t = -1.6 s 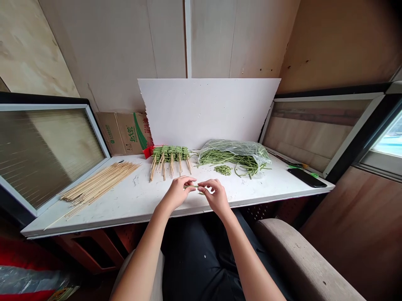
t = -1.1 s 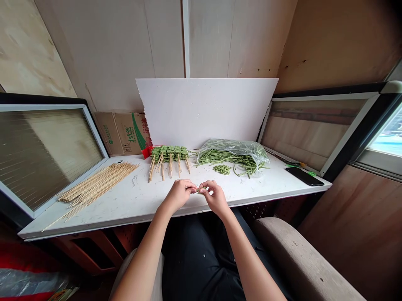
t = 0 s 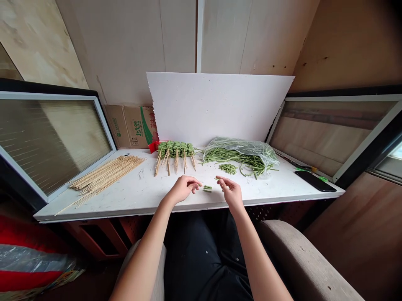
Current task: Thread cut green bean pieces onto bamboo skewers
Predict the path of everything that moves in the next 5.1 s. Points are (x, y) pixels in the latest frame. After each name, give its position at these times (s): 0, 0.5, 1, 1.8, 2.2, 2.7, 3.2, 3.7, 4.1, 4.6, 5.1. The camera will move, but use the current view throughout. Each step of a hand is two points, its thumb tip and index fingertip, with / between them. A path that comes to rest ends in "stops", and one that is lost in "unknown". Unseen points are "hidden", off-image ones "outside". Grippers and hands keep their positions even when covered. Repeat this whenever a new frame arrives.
cut green bean piece: hidden hidden hidden hidden (207, 187) (200, 183) (194, 179) (203, 183) hidden hidden hidden
left hand: (199, 184)/(202, 186) (197, 188)/(199, 180) (205, 192)/(206, 181) (206, 188)/(208, 189) (204, 189)/(207, 192) (192, 182)/(194, 184) (197, 181)/(196, 177) (208, 179)/(207, 179) (216, 187)/(217, 189) (220, 195)/(221, 199) (221, 198)/(224, 200)
right hand: (219, 178)/(216, 178) (210, 181)/(206, 181) (205, 187)/(204, 186) (210, 187)/(207, 189) (209, 189)/(209, 191) (211, 178)/(209, 178) (201, 177)/(198, 175) (206, 183)/(204, 188) (216, 185)/(216, 185) (219, 190)/(221, 193) (220, 198)/(224, 199)

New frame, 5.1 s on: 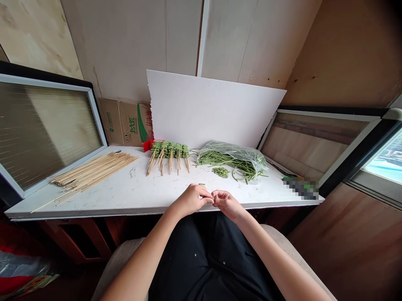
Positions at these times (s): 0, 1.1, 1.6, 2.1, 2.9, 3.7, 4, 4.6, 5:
cut green bean piece: hidden hidden (202, 188) (225, 182) (228, 181) (226, 183) (224, 184) (222, 186) (221, 186)
left hand: (214, 201)/(217, 203) (198, 180)/(196, 178) (205, 183)/(203, 183) (114, 170)/(117, 169) (90, 190)/(92, 186) (92, 190)/(92, 187) (91, 191)/(94, 188) (95, 188)/(95, 191) (95, 188)/(95, 191)
right hand: (212, 200)/(216, 202) (213, 171)/(212, 172) (201, 191)/(201, 189) (224, 185)/(225, 184) (228, 184)/(227, 182) (225, 186)/(225, 185) (224, 186)/(224, 187) (222, 189)/(221, 189) (221, 189)/(221, 189)

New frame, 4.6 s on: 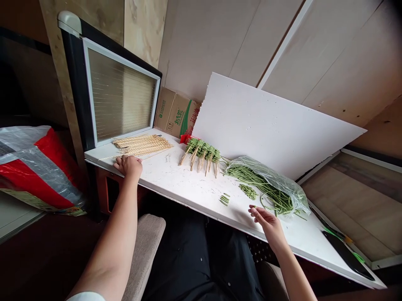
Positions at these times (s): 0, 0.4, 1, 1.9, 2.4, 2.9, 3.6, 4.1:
bamboo skewer: hidden hidden (157, 167) (168, 168) (169, 170) (173, 154) (235, 185) (248, 193)
cut green bean piece: (252, 207) (252, 207) (250, 207) (249, 207) (248, 207) (249, 206) (283, 202) (304, 206)
left hand: (139, 160)/(138, 161) (139, 159)/(138, 161) (140, 161)/(141, 163) (157, 167)/(157, 168) (157, 165)/(157, 168) (164, 154)/(166, 159) (220, 181)/(220, 188) (230, 187)/(227, 195)
right hand: (252, 210)/(249, 210) (252, 209)/(249, 210) (251, 209)/(248, 209) (248, 210)/(246, 210) (248, 210)/(245, 212) (252, 209)/(246, 212) (291, 207)/(283, 202) (314, 211)/(298, 204)

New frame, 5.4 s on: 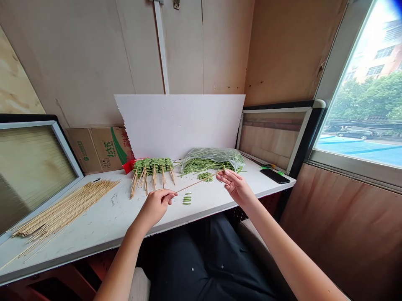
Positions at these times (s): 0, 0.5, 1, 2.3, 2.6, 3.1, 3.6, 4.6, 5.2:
left hand: (173, 193)/(177, 197) (173, 194)/(176, 197) (172, 196)/(177, 198) (172, 193)/(173, 195) (170, 193)/(173, 197) (165, 195)/(170, 199) (165, 199)/(171, 201) (169, 200)/(174, 203) (176, 195)/(177, 198)

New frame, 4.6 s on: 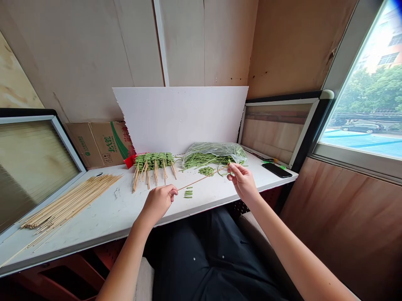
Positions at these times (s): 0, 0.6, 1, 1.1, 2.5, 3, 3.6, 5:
bamboo skewer: (192, 183) (194, 181) (190, 180) (189, 180) (204, 183) (202, 186) (183, 178) (184, 189)
cut green bean piece: (229, 164) (228, 165) (230, 164) (229, 164) (208, 179) (206, 181) (183, 178) (184, 190)
cut green bean piece: (190, 188) (190, 188) (190, 188) (190, 188) (190, 188) (190, 188) (190, 188) (197, 167)
left hand: (171, 194)/(176, 197) (177, 189)/(178, 192) (172, 185)/(175, 189) (170, 186)/(174, 190) (190, 194)/(192, 193) (186, 196)/(189, 203) (166, 190)/(169, 195) (167, 195)/(168, 201)
right hand: (230, 165)/(228, 166) (228, 166)/(227, 169) (230, 165)/(229, 168) (229, 166)/(228, 169) (209, 180)/(208, 184) (207, 182)/(207, 186) (197, 187)/(193, 186) (200, 172)/(199, 175)

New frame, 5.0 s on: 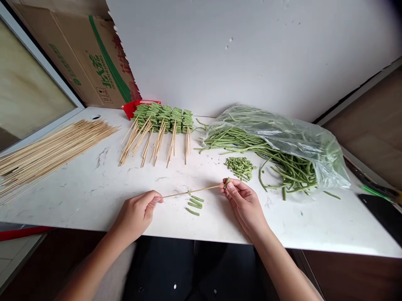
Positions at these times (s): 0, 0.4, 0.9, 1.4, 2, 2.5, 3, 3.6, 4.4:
bamboo skewer: (190, 191) (190, 192) (190, 192) (191, 194) (191, 193) (192, 194) (191, 197) (194, 192) (198, 199)
cut green bean piece: (189, 193) (188, 193) (189, 194) (188, 195) (188, 194) (188, 195) (188, 197) (195, 192) (198, 199)
cut green bean piece: (227, 182) (228, 178) (229, 178) (228, 177) (226, 177) (226, 179) (224, 181) (230, 175) (216, 186)
left hand: (157, 197)/(159, 203) (157, 198)/(159, 203) (157, 198)/(159, 204) (156, 199)/(158, 204) (156, 198)/(159, 204) (150, 200)/(159, 204) (149, 200)/(159, 206) (159, 198)/(158, 196) (156, 200)/(161, 205)
right hand: (229, 184)/(223, 182) (228, 183)/(224, 183) (228, 184)/(223, 184) (228, 184)/(224, 184) (228, 185)/(224, 184) (227, 188)/(225, 187) (225, 191)/(224, 190) (232, 182)/(230, 184) (218, 193)/(217, 198)

